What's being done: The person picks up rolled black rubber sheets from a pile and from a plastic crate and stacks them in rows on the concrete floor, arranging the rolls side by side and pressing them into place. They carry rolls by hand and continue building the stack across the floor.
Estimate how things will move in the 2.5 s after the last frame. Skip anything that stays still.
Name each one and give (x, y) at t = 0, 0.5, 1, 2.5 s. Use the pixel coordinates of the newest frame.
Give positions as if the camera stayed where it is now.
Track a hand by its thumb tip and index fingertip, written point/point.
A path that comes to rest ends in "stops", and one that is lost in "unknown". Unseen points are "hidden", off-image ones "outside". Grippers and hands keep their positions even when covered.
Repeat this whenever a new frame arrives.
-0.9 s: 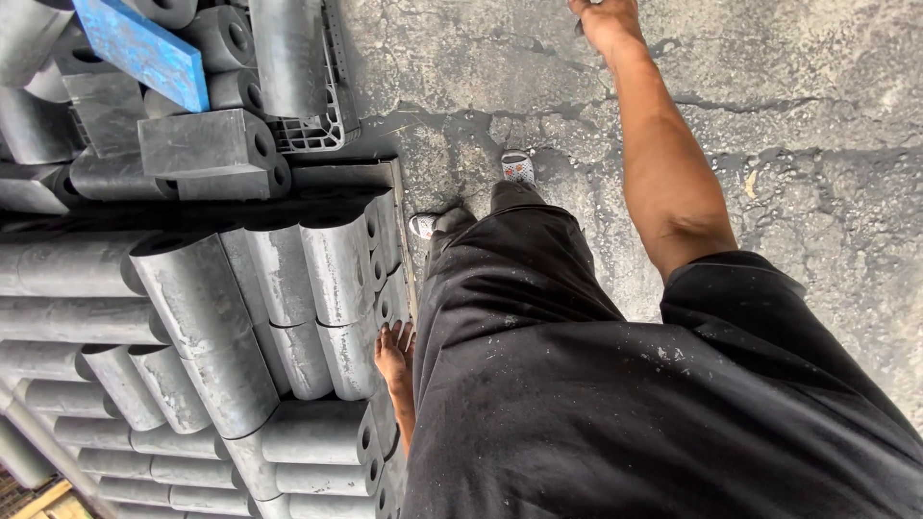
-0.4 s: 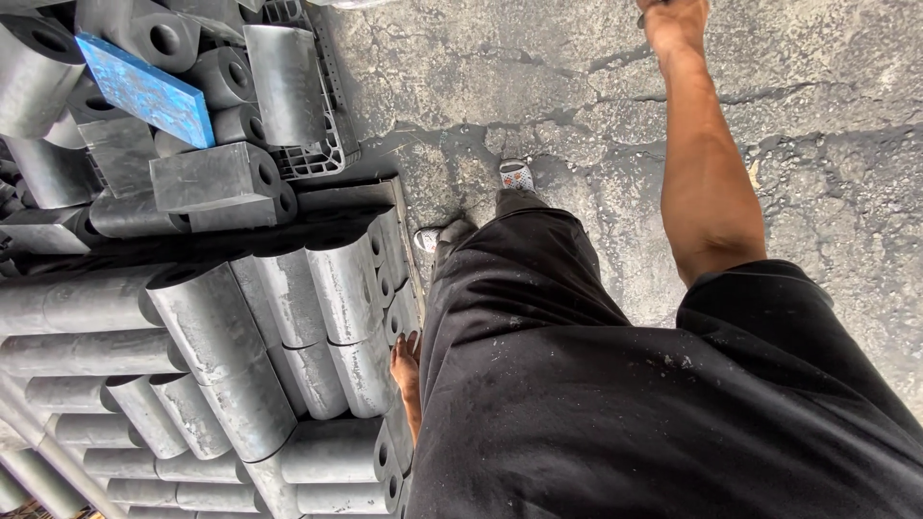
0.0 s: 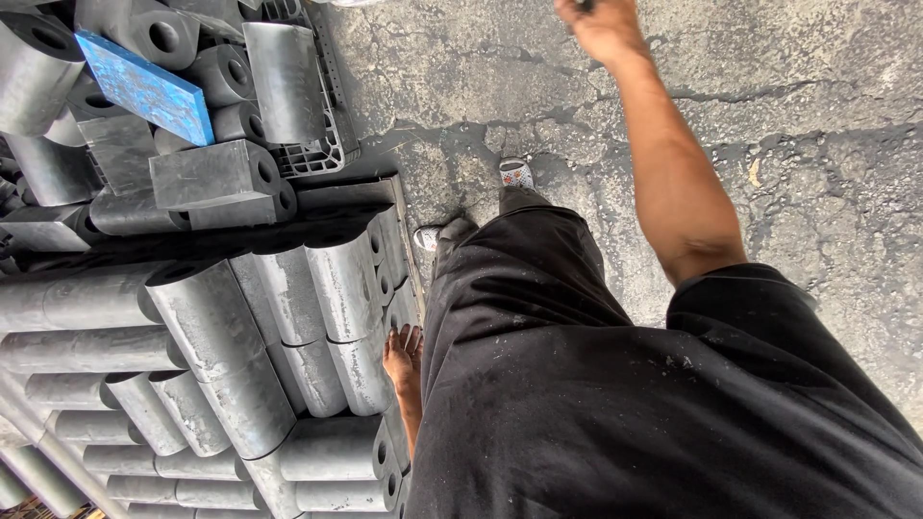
left hand: (392, 333)/(396, 325) (406, 344)/(412, 336) (408, 350)/(422, 341) (379, 490)/(384, 454)
right hand: (554, 2)/outside (445, 81)/(444, 12) (551, 25)/outside (294, 497)/(270, 500)

